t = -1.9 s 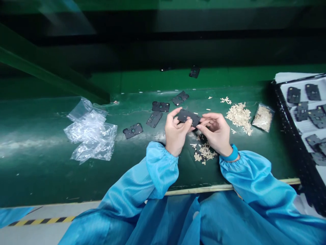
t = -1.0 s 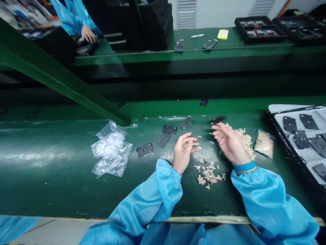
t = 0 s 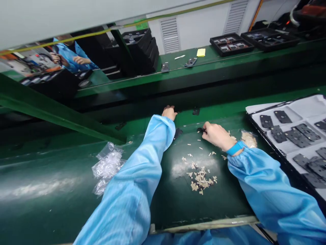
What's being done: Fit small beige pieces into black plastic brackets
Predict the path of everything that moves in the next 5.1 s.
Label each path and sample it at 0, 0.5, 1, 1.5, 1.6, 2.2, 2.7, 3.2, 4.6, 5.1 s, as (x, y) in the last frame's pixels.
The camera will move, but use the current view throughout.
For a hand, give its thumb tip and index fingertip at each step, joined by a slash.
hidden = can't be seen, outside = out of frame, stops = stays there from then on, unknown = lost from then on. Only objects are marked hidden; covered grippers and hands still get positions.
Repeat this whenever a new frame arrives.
black plastic bracket: (202, 130) (216, 116) stops
black plastic bracket: (170, 108) (176, 135) (183, 151) (184, 152) (183, 151) (189, 158) (188, 158) (187, 158) (180, 152) (178, 153)
small beige piece: hidden hidden hidden (196, 164) (194, 163) (196, 165) (197, 165) (193, 164) (190, 155) (191, 153)
left hand: (176, 115)/(175, 109) (179, 137)/(179, 137) (184, 149)/(186, 145) (188, 155)/(189, 150) (187, 154)/(188, 150) (197, 167)/(193, 156) (195, 166)/(191, 158) (194, 164)/(189, 156) (178, 149)/(184, 149) (184, 154)/(180, 153)
right hand: (205, 133)/(205, 128) (205, 129)/(204, 127) (197, 169)/(194, 165) (198, 165)/(197, 164) (196, 164)/(195, 163) (195, 166)/(197, 164) (198, 166)/(199, 166) (193, 169)/(195, 167) (193, 158)/(192, 157) (192, 155)/(194, 155)

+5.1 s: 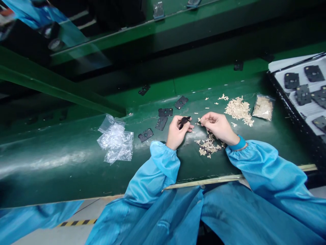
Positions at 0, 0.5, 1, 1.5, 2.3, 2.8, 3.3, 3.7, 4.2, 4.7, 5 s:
black plastic bracket: (184, 121) (187, 128) (185, 127) (182, 124) (184, 124) (179, 122) (170, 119) (182, 127) (186, 131) (185, 122) (186, 122)
small beige piece: (199, 120) (196, 124) (194, 124) (196, 124) (194, 125) (190, 120) (182, 116) (202, 120) (195, 129) (198, 121) (199, 119)
left hand: (191, 121)/(186, 121) (194, 125)/(192, 122) (193, 125)/(191, 122) (190, 123)/(187, 118) (195, 127)/(190, 119) (190, 122)/(184, 116) (181, 117)/(176, 113) (190, 125)/(186, 117) (195, 132)/(192, 121) (184, 118)/(189, 114) (188, 119)/(186, 119)
right hand: (201, 123)/(202, 122) (196, 126)/(197, 126) (196, 126)/(196, 128) (199, 126)/(198, 126) (197, 127)/(195, 128) (210, 113)/(209, 115) (213, 101)/(210, 104) (201, 115)/(203, 121) (195, 129)/(198, 133) (198, 121)/(200, 122) (200, 122)/(200, 120)

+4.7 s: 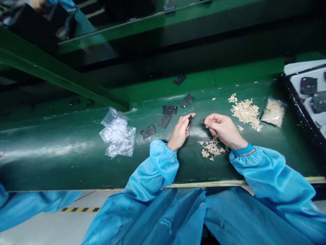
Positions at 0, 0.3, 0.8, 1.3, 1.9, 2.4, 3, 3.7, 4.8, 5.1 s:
left hand: (189, 118)/(194, 114) (193, 119)/(191, 119) (192, 121)/(189, 122) (196, 124)/(190, 117) stops

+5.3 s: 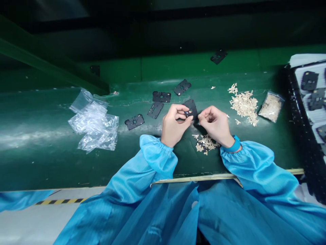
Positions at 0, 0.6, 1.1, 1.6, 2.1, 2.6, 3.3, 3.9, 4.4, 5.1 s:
black plastic bracket: (190, 110) (191, 110) (192, 110) (195, 113) (192, 110) (193, 111) (194, 112) (192, 111) (189, 108) (205, 95)
small beige piece: (198, 117) (199, 117) (200, 118) (205, 115) (203, 116) (202, 116) (202, 117) (200, 117) hidden hidden
left hand: (191, 118)/(186, 110) (196, 117)/(184, 110) (196, 118)/(184, 110) (199, 120)/(187, 112) (196, 118)/(185, 111) (198, 118)/(185, 111) (197, 119)/(184, 111) (195, 116)/(183, 110) (194, 114)/(181, 109) (186, 106)/(182, 107)
right hand: (197, 117)/(201, 118) (199, 118)/(203, 119) (199, 117)/(205, 120) (207, 108)/(205, 121) (205, 112)/(207, 118) (201, 118)/(205, 121) (202, 116)/(205, 121) (200, 118)/(199, 120) (200, 114)/(201, 116) (207, 108)/(206, 107)

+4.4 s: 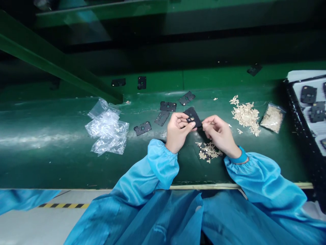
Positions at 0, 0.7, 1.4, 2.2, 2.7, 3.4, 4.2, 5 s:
black plastic bracket: (193, 118) (210, 105) (238, 70) stops
black plastic bracket: (142, 82) (142, 82) (142, 82) (203, 125) (189, 127) (189, 129) (186, 128) (183, 128)
small beige piece: hidden hidden hidden hidden hidden hidden (215, 135) (203, 119)
left hand: (198, 123)/(185, 118) (190, 116)/(186, 116) (171, 94)/(168, 91) (196, 115)/(191, 115) (195, 119)/(195, 116) (194, 119)/(194, 117) (192, 116)/(191, 116) (197, 117)/(195, 119)
right hand: (203, 124)/(204, 125) (210, 118)/(208, 117) (204, 123)/(200, 124) (214, 128)/(214, 128) (228, 124)/(229, 125) (216, 138)/(214, 137) (215, 134)/(215, 134) (206, 119)/(205, 120)

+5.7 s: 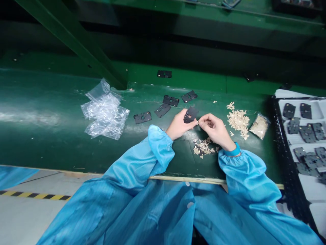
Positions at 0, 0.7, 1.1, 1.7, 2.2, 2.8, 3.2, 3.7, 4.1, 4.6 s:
black plastic bracket: (191, 114) (191, 115) (190, 116) (190, 115) (190, 115) (190, 115) (190, 115) (189, 116) (189, 115) (179, 109)
small beige piece: (198, 122) (199, 123) (199, 120) (198, 121) (198, 122) (199, 121) (199, 121) (197, 122) (196, 120) (187, 110)
left hand: (198, 122)/(194, 117) (198, 122)/(194, 116) (195, 120)/(192, 114) (197, 121)/(192, 117) (198, 121)/(193, 117) (198, 122)/(196, 117) (198, 121)/(194, 118) (198, 122)/(193, 118) (197, 122)/(193, 117) (188, 112)/(183, 109)
right hand: (199, 122)/(200, 123) (198, 124)/(201, 124) (199, 121)/(202, 123) (198, 123)/(200, 124) (199, 124)/(201, 125) (200, 123)/(202, 124) (202, 122)/(202, 123) (199, 125)/(195, 123) (216, 116)/(213, 117) (201, 117)/(197, 116)

